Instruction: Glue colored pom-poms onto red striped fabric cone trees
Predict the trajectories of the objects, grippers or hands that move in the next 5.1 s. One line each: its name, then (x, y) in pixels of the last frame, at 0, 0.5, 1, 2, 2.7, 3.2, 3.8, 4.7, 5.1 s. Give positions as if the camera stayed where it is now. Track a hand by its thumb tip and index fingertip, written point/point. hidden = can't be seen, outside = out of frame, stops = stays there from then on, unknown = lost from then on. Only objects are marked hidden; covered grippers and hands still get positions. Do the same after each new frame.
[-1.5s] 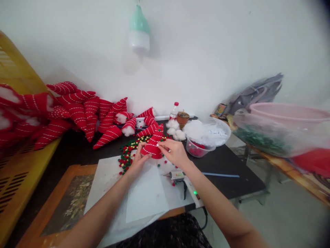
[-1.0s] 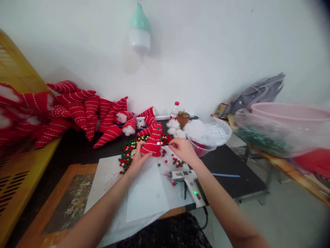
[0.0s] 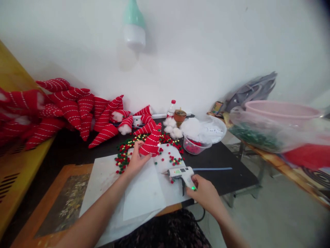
white hot glue gun: (185, 175) (184, 164) (182, 161) (190, 165) (185, 174) stops
small yellow pom-pom: hidden hidden hidden hidden hidden (167, 151) (154, 145) hidden hidden
right hand: (190, 188)/(191, 186) (179, 171)/(175, 175) (177, 168)/(175, 176) (185, 171)/(185, 177) (184, 163)/(184, 164) (170, 153)/(168, 153) (159, 143)/(154, 142) (165, 141)/(167, 140) (168, 141)/(166, 141)

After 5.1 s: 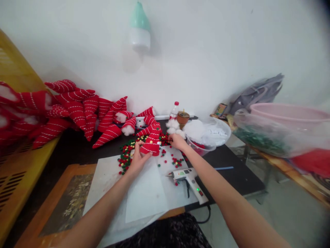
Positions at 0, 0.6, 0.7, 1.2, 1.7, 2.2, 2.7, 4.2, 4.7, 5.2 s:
red striped fabric cone tree with pom-poms: (152, 143) (151, 143) (152, 143) (152, 143) (153, 144) (154, 144) (155, 144) outside outside hidden
small red pom-pom: hidden hidden (170, 141) (169, 139) (161, 134) (160, 134) hidden hidden hidden hidden
left hand: (152, 152)/(144, 145) (153, 152)/(144, 145) (152, 152)/(144, 145) (152, 152)/(144, 145) (153, 153)/(146, 146) (154, 154)/(146, 146) (155, 154)/(147, 146) outside outside outside
right hand: (171, 142)/(168, 142) (172, 139)/(167, 139) (173, 142)/(169, 143) (169, 141)/(167, 141) (161, 136)/(160, 136) (162, 136)/(158, 135) (162, 135)/(161, 133) unknown

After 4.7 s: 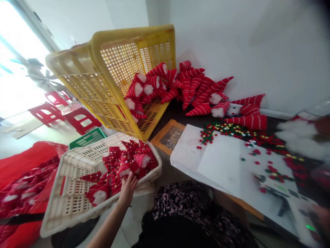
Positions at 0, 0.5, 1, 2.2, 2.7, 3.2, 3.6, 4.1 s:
red striped fabric cone tree: (201, 110) (201, 110) (201, 107) hidden (246, 138) (247, 131) (249, 130) (251, 130)
white hot glue gun: (291, 201) (291, 201) (283, 195) (292, 160) (310, 162) (316, 173) (295, 170) (292, 170)
left hand: (134, 172)/(129, 172) (179, 191)/(180, 177) (200, 112)/(195, 108) unknown

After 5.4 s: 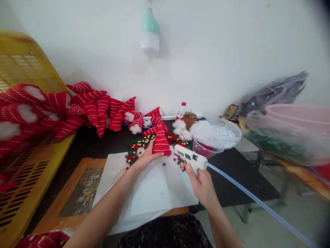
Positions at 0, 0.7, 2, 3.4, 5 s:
white hot glue gun: (193, 160) (187, 157) (193, 157) (182, 161) hidden
right hand: (187, 166)/(183, 168) (181, 164)/(180, 172) (187, 161)/(182, 173) (177, 169)/(173, 168) unknown

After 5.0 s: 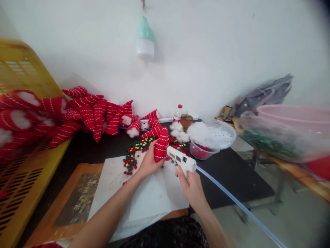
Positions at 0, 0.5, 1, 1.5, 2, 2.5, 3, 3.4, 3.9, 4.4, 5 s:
red striped fabric cone tree: (161, 145) (161, 145) (161, 146) (161, 145) (162, 146) (164, 147) (164, 148) (164, 149) (164, 149) (162, 147) (150, 139)
white hot glue gun: hidden (192, 161) (192, 158) (192, 158) (199, 156) (191, 157) (194, 157) (192, 155) (193, 155) (195, 157) (189, 180)
left hand: (165, 159)/(158, 141) (165, 157)/(157, 140) (164, 158)/(157, 140) (165, 157)/(157, 140) (165, 159)/(159, 141) (166, 161)/(160, 142) (166, 160)/(159, 141) (167, 162)/(161, 142) (167, 162)/(161, 142) (165, 158)/(157, 140) (153, 146)/(144, 137)

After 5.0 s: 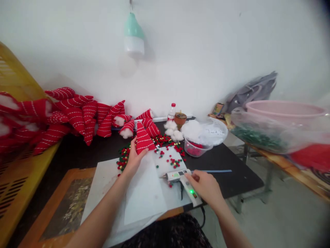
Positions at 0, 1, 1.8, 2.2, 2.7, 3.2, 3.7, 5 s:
red striped fabric cone tree: (143, 139) (148, 142) (146, 141) (150, 143) (151, 145) (147, 141) (147, 141) (150, 143)
left hand: (147, 147)/(137, 137) (153, 152)/(145, 139) (150, 150)/(141, 139) (154, 156)/(146, 140) (154, 156)/(148, 140) (150, 150)/(143, 139) (150, 150)/(142, 139) (152, 152)/(145, 140)
right hand: (186, 173)/(192, 182) (154, 151)/(152, 152) (173, 156)/(170, 158) (158, 142)/(156, 142) (155, 142)/(152, 144) (169, 148)/(166, 150) (178, 159)/(174, 160) (163, 147)/(160, 148)

